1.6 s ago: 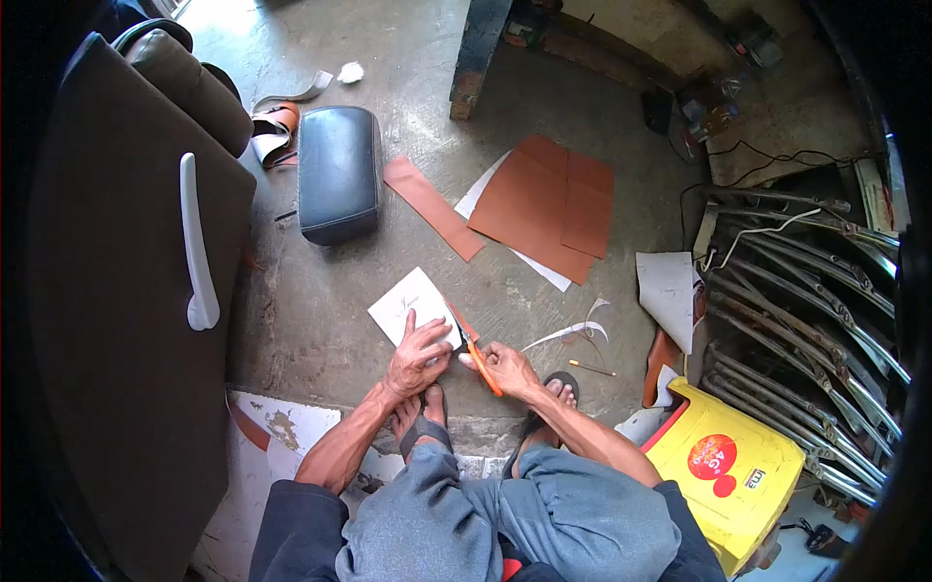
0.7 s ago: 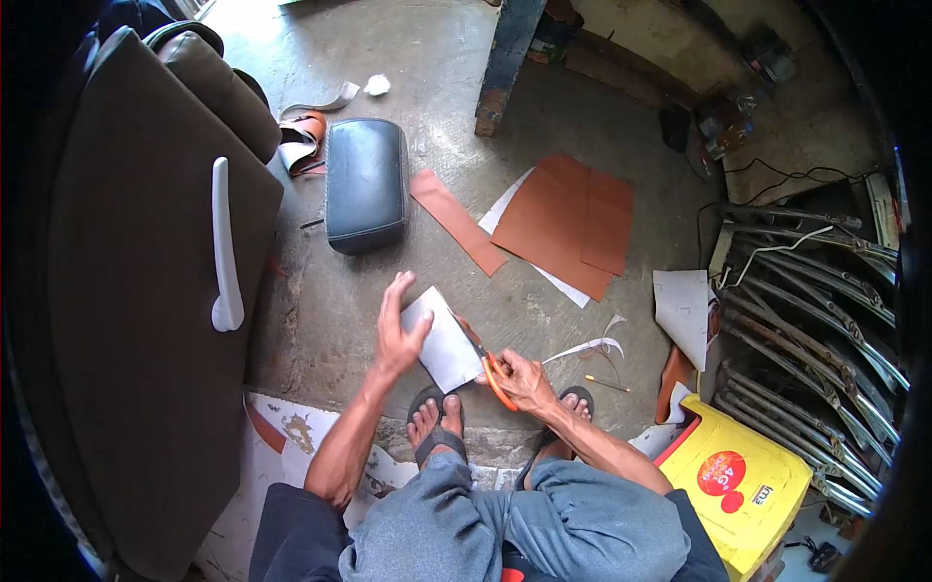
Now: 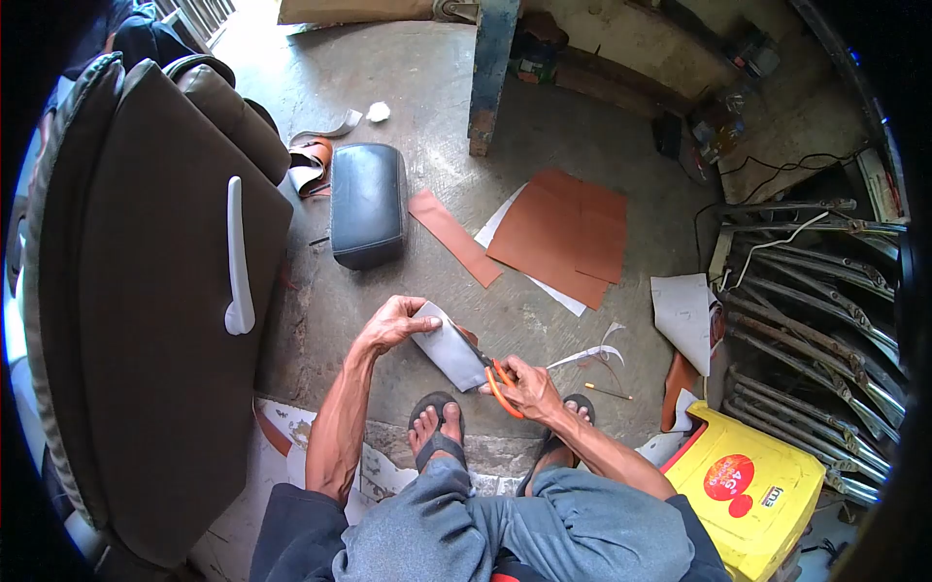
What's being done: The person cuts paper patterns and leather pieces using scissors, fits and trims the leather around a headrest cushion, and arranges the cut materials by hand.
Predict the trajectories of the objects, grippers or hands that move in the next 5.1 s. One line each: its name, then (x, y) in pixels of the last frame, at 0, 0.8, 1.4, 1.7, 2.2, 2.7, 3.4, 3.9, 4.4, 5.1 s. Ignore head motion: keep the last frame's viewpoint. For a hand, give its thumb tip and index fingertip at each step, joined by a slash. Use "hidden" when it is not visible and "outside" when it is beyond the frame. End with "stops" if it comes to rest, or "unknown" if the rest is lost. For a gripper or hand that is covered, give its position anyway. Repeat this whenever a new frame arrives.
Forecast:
orange-handled scissors: (492, 372) (509, 361) (506, 363) (544, 360) (620, 355) stops
rectangular brown leather piece with white backing: (449, 348) (467, 337) (474, 362) (470, 367) (491, 422) (491, 422) (491, 422) (502, 446) (538, 394) (527, 394)
black headrest cushion: (368, 204) (368, 204) (368, 204) (368, 204) (368, 204) (368, 204) (371, 205) (457, 308) (480, 316) (480, 316)
wide brown leather strip: (453, 237) (453, 237) (453, 237) (453, 237) (453, 237) (456, 308) (372, 85) stops
thin leather trimming: hidden (488, 328) (483, 319) (481, 315) (481, 315) (466, 331) (316, 104) stops
left hand: (442, 325)/(442, 322) (462, 324)/(458, 320) (471, 343)/(472, 337) (456, 352)/(453, 347) (484, 343)/(487, 298) (484, 363)/(499, 352) (377, 216)/(325, 204) (478, 336)/(444, 342) (505, 386)/(504, 369) (499, 403)/(491, 386)
right hand: (483, 390)/(503, 374) (499, 385)/(518, 353) (494, 388)/(514, 354) (526, 383)/(540, 353) (560, 355)/(573, 333) (547, 380)/(552, 365) (507, 400)/(517, 374) (509, 417)/(503, 399) (533, 385)/(527, 357) (546, 369)/(544, 353)

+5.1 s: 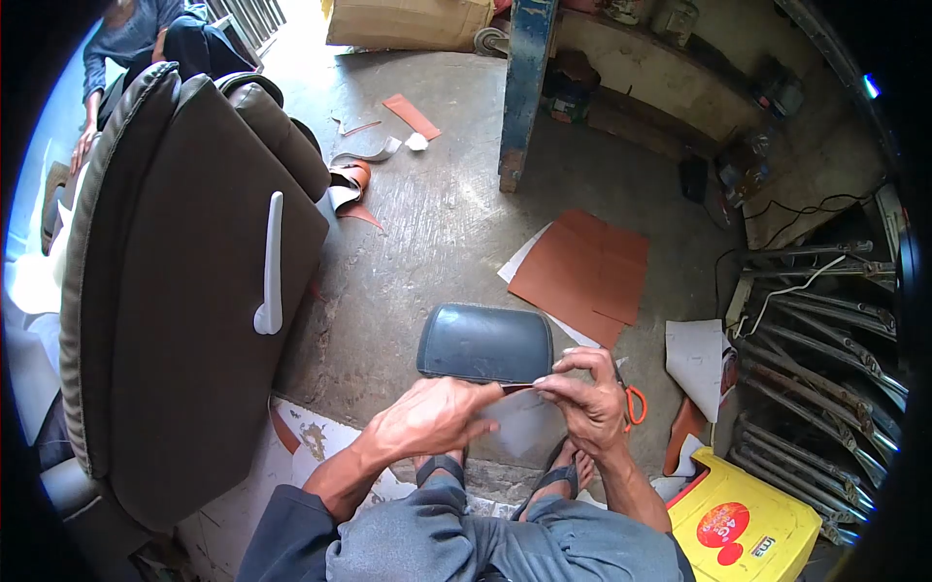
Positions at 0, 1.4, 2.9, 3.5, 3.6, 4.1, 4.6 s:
rectangular brown leather piece with white backing: (521, 419) (492, 343) stops
left hand: (494, 425)/(490, 408) (430, 331)/(418, 330) (521, 355)/(515, 302) (519, 351)/(511, 303) (519, 350)/(511, 302) (520, 353)/(513, 303) (426, 335)/(419, 334)
right hand: (542, 398)/(541, 383) (548, 344)/(558, 341) (549, 346)/(553, 348) (502, 387)/(504, 372) (504, 386)/(504, 371) (506, 388)/(505, 373) (551, 357)/(556, 358)

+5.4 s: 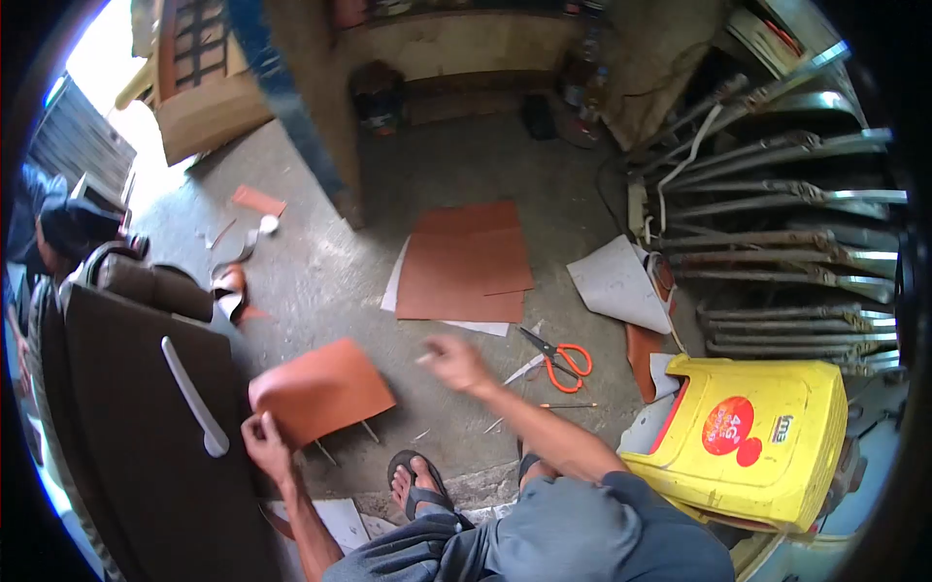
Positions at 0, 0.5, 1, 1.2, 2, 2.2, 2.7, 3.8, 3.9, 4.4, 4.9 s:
rectangular brown leather piece with white backing: (320, 390) (398, 366) (305, 448) (310, 437) (360, 444) (387, 448) (403, 446) (400, 380) (395, 380) (431, 368) (449, 367)
large irregular white-backed leather sheet: (620, 284) (631, 232) (371, 394) (381, 392) (377, 376) (384, 365) (410, 339) (417, 317) stops
left hand: (263, 413)/(264, 418) (362, 394)/(358, 391) (300, 453)/(294, 439) (298, 455)/(285, 436) (386, 438)/(391, 432) (383, 412)/(366, 401) (389, 422)/(381, 425) (353, 369)/(340, 369) (348, 375)/(333, 375) (384, 376)/(379, 373) (398, 370)/(392, 370)
right hand: (422, 361)/(426, 341) (635, 265)/(641, 252) (458, 473)/(435, 462) (466, 354)/(465, 327) (414, 410)/(414, 387) (425, 379)/(425, 370) (453, 376)/(450, 344) (462, 382)/(478, 368) (452, 389)/(469, 369) (484, 378)/(492, 366) (506, 373)/(513, 368)

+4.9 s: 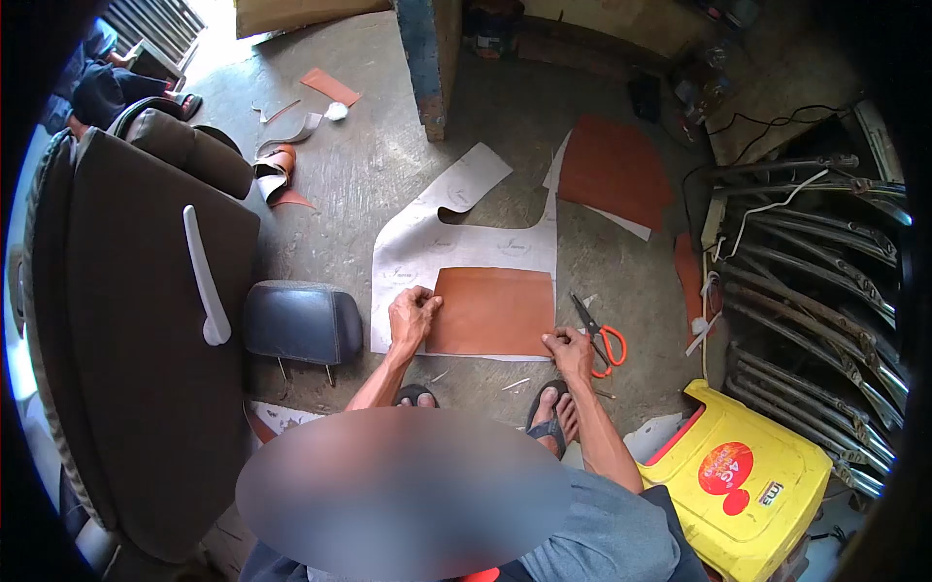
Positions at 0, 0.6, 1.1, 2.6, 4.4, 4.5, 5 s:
orange-handled scissors: (600, 335) (600, 335) (600, 335) hidden (631, 327) (617, 360) (556, 380)
right hand: (544, 337)/(552, 333) (547, 339)/(553, 342) (583, 338)/(587, 329) unknown

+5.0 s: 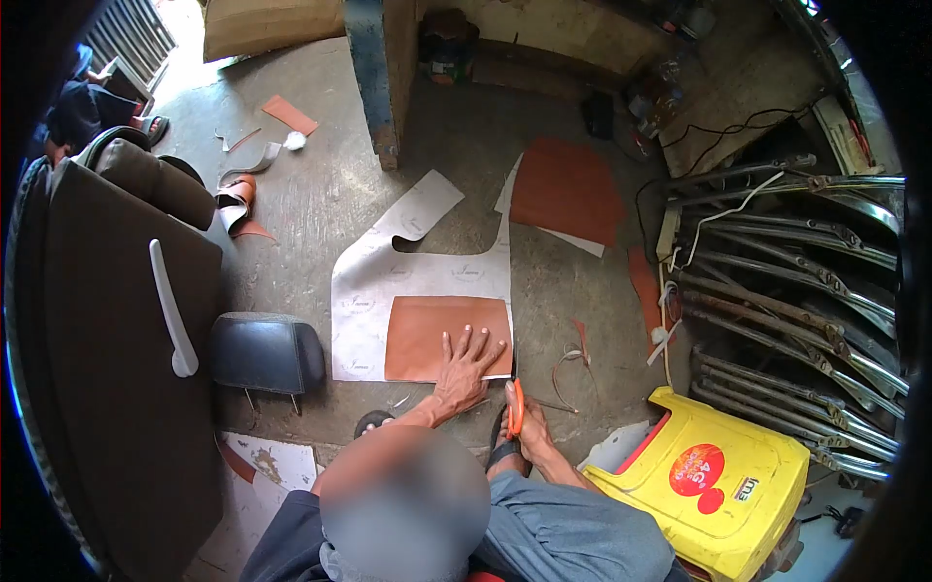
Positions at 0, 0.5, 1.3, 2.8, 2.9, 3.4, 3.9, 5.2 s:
orange-handled scissors: (515, 399) (513, 399) (514, 391) (491, 420) (488, 422) (484, 422) (476, 413) (465, 387)
rectangular brown leather piece with white backing: (446, 338) (446, 338) (445, 343) (399, 343) (396, 342) (395, 342) (396, 343) (393, 336)
left hand: (481, 378)/(502, 342) (482, 379)/(505, 346) (475, 386)/(503, 356) (388, 402)/(422, 390) (388, 410)/(418, 392) (450, 389)/(449, 372) (449, 389)/(454, 374) (436, 375)/(436, 364)
right hand: (510, 387)/(509, 405) (503, 389)/(508, 404) (503, 381)/(508, 395) (484, 416)/(494, 432) (479, 422)/(490, 436) (474, 422)/(490, 435) (465, 411)/(475, 428) (450, 384)/(462, 391)

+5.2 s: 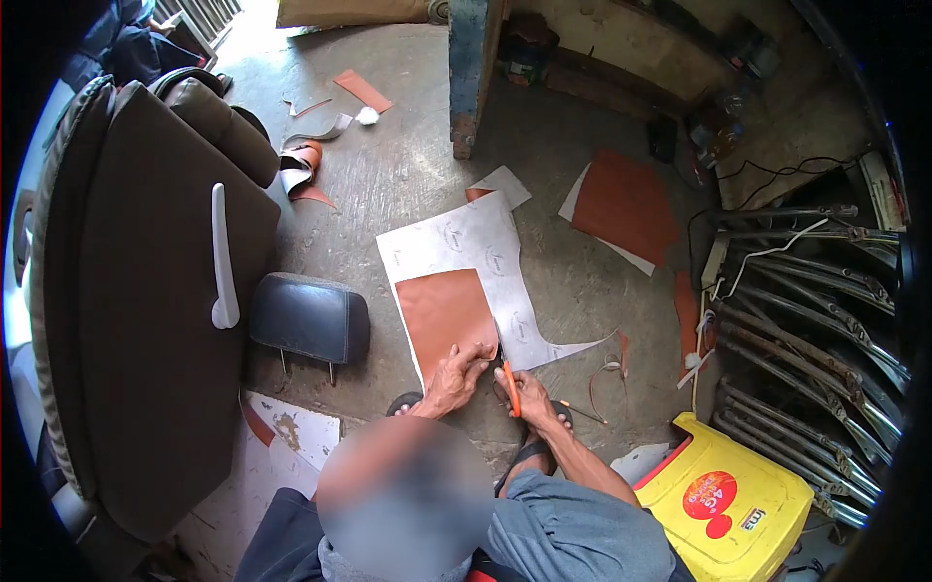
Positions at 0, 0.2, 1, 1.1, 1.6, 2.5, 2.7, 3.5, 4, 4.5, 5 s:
orange-handled scissors: (508, 381) (508, 380) (505, 358) (505, 353) (502, 345) (496, 318) (528, 329) (529, 379) (518, 365) (520, 362) (519, 352)
rectangular brown leather piece with white backing: (447, 320) (446, 315) (444, 312) (444, 311) (445, 310) (443, 311) (466, 306) (437, 315) stops
large irregular white-backed leather sheet: (475, 256) (474, 254) (475, 255) (476, 254) (475, 252) (472, 250) (512, 244) (531, 288) stops
left hand: (484, 364)/(486, 354) (475, 354)/(474, 346) (463, 349)/(460, 345) (463, 349)/(460, 346) (460, 348)/(459, 344) (465, 350)/(462, 348) (472, 347)/(472, 342) (501, 339)/(500, 321) stops
right hand: (496, 375)/(504, 385) (495, 371)/(502, 381) (490, 352)/(504, 362) (491, 348)/(504, 358) (488, 337)/(500, 351) (479, 309)/(497, 323) (517, 318)/(519, 336) (523, 373)/(522, 390) (508, 359)/(513, 378) (510, 355)/(514, 373) (505, 350)/(513, 363)

